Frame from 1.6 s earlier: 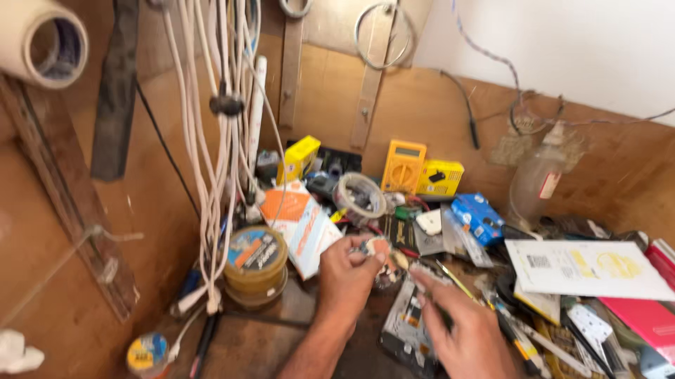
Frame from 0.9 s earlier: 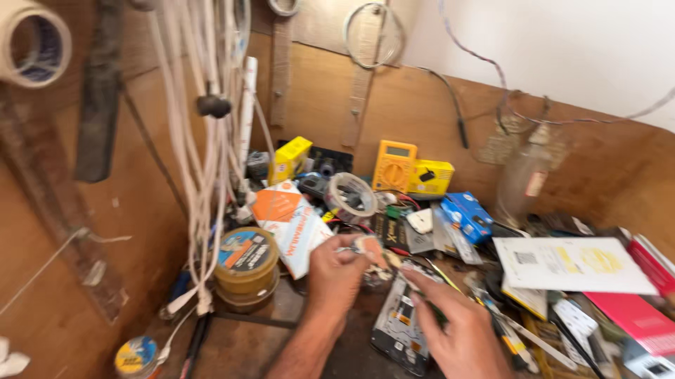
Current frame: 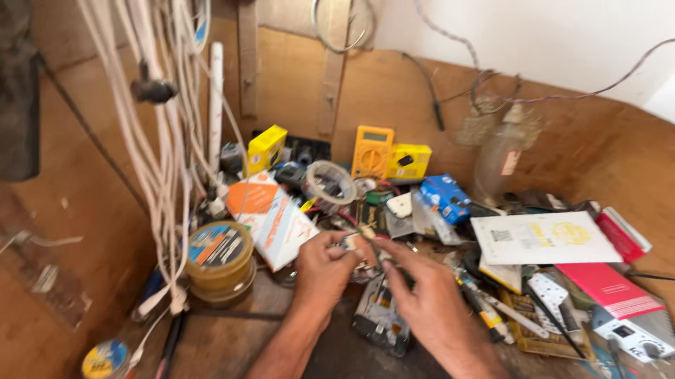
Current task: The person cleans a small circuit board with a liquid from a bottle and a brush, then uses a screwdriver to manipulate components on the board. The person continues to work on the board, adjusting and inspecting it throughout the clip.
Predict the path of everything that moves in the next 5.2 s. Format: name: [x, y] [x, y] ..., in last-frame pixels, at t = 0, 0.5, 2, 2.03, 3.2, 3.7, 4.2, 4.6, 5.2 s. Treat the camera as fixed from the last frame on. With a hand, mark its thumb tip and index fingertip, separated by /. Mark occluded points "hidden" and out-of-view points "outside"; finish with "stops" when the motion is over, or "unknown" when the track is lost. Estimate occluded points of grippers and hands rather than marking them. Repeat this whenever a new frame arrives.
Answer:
green and white toothbrush: [390, 261] [403, 282] [410, 295] [412, 300] [419, 294] [406, 273] [419, 301] [422, 278] [413, 281]
right hand: [393, 274]/[388, 249] [401, 289]/[395, 265] [407, 296]/[399, 271] [405, 294]/[398, 269] [408, 284]/[404, 261] [403, 281]/[397, 253] [411, 298]/[405, 271] [419, 289]/[418, 267] [406, 287]/[404, 261]

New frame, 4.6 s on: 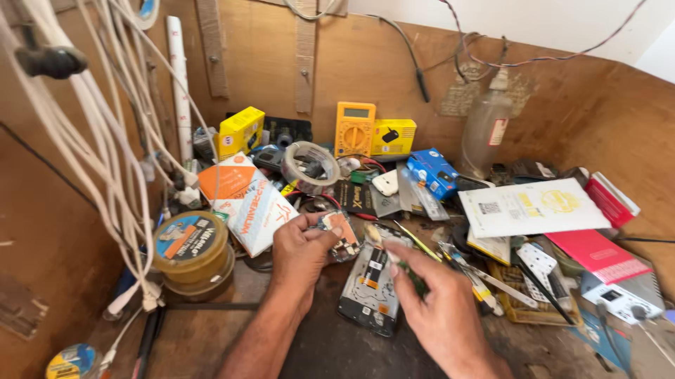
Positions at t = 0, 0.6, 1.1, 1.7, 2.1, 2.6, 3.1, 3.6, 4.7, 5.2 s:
green and white toothbrush: [402, 264] [391, 268] [366, 248] [388, 273] [405, 266] [395, 284] [393, 279] [406, 228] [396, 224] [403, 221]
right hand: [399, 276]/[397, 253] [385, 275]/[381, 248] [370, 259]/[364, 234] [378, 268]/[374, 241] [405, 289]/[404, 264] [383, 280]/[379, 255] [389, 287]/[385, 259] [381, 255]/[383, 254] [374, 248]/[372, 247] [380, 248]/[376, 248]

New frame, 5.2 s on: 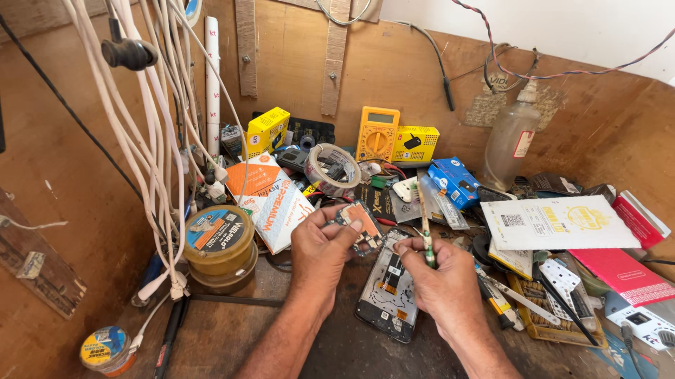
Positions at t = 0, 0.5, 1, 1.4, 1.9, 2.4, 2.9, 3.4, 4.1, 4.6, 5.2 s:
small circuit board with copper patch: [360, 226] [351, 235] [342, 247] [341, 247] [339, 245] [338, 246] [337, 246] [338, 246] [341, 250] [345, 256] [348, 259]
green and white toothbrush: [426, 227] [485, 219] [465, 228] [463, 229] [462, 230] [458, 232] [452, 232] [451, 231] [450, 234] [367, 256] [366, 262]
left hand: [359, 224]/[352, 210] [324, 207]/[350, 212] [314, 204]/[373, 205] [315, 205]/[372, 206] [313, 204]/[371, 203] [306, 204]/[368, 202] [303, 203]/[364, 199] [303, 203]/[364, 198] [314, 209]/[369, 206] [311, 210]/[369, 217] [312, 209]/[364, 215]
right hand: [402, 252]/[397, 252] [471, 219]/[451, 242] [474, 228]/[442, 245] [469, 231]/[441, 247] [470, 234]/[440, 249] [463, 235]/[437, 250] [456, 236]/[436, 247] [455, 236]/[436, 248] [452, 239]/[439, 243] [360, 265]/[354, 218] [357, 264]/[349, 226]

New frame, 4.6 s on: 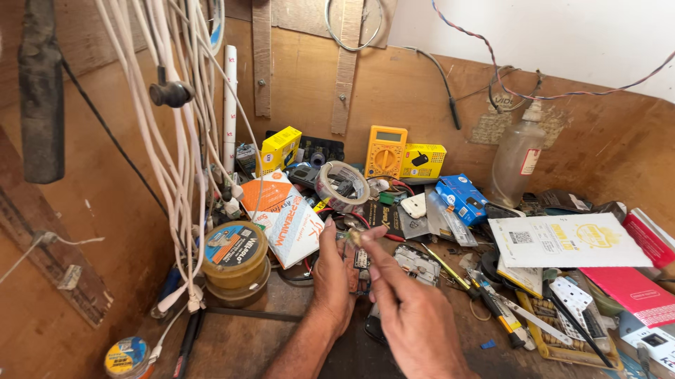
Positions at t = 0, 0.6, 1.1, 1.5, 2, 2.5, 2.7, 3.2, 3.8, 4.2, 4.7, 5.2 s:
green and white toothbrush: [380, 268] [378, 275] [391, 276] [407, 260] [384, 255] [384, 270] [400, 253] [386, 263] [397, 256] [435, 270] [427, 275] [426, 277]
left hand: [326, 224]/[381, 231] [327, 223]/[375, 229] [332, 222]/[365, 236] [330, 222]/[381, 247] [333, 223]/[370, 237] [337, 220]/[375, 236] [335, 220]/[382, 245] [340, 223]/[379, 247] [336, 221]/[381, 244] [331, 222]/[392, 239] [328, 221]/[388, 233] [327, 221]/[379, 230]
right hand: [373, 277]/[367, 233] [370, 277]/[362, 240] [386, 284]/[378, 247] [389, 255]/[381, 222] [378, 263]/[368, 227] [382, 277]/[363, 243] [390, 257]/[380, 223] [382, 272]/[364, 238] [389, 261]/[379, 222] [423, 271]/[420, 242] [418, 279]/[414, 250] [416, 281]/[414, 251]

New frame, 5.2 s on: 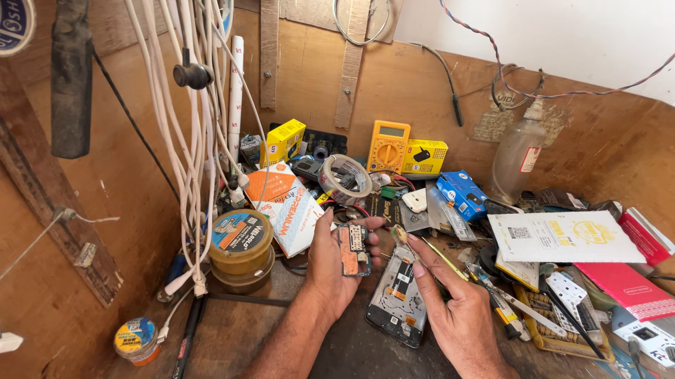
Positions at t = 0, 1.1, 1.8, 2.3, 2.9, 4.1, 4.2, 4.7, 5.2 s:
small circuit board with copper patch: [353, 249] [354, 253] [351, 245] [358, 248] [375, 250] [389, 239] stops
green and white toothbrush: [426, 266] [383, 311] [377, 300] [402, 308] [410, 261] [453, 247] [447, 250] [437, 247] [481, 228]
left hand: [329, 211]/[380, 221] [322, 209]/[360, 226] [329, 211]/[360, 223] [329, 208]/[368, 223] [348, 213]/[366, 206] [386, 244]/[389, 226] [386, 244]/[391, 228] [386, 244]/[383, 226] [388, 246]/[389, 228]
right hand: [416, 270]/[414, 241] [368, 306]/[358, 270] [370, 304]/[366, 270] [394, 313]/[390, 279] [387, 274]/[389, 276] [458, 255]/[447, 248] [444, 259]/[444, 235] [416, 267]/[419, 262] [457, 242]/[456, 248]

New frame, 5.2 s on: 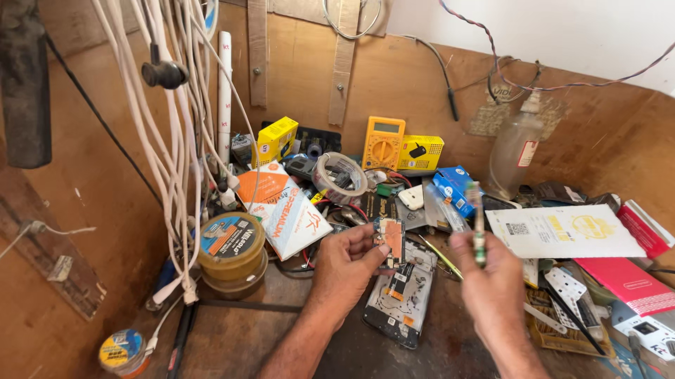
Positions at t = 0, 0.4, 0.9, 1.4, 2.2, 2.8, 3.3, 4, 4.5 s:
small circuit board with copper patch: [389, 242] [382, 242] [382, 242] [378, 239] [375, 234] [367, 230] [373, 233] [374, 230] [391, 245]
green and white toothbrush: [479, 227] [457, 269] [418, 277] [418, 273] [416, 277] [417, 283] [422, 282] [497, 256] [506, 279]
left hand: [385, 248]/[385, 229] [378, 246]/[380, 233] [379, 248]/[384, 232] [377, 246]/[379, 228] [374, 243]/[375, 222] [368, 236]/[369, 220] [374, 243]/[374, 224] [374, 241]/[375, 221] [381, 246]/[363, 215]
right hand: [455, 242]/[454, 248] [452, 269]/[450, 252] [418, 292]/[415, 264] [410, 274]/[405, 244] [412, 286]/[409, 258] [411, 284]/[409, 255] [414, 288]/[413, 261] [492, 260]/[502, 247] [503, 290]/[512, 270]

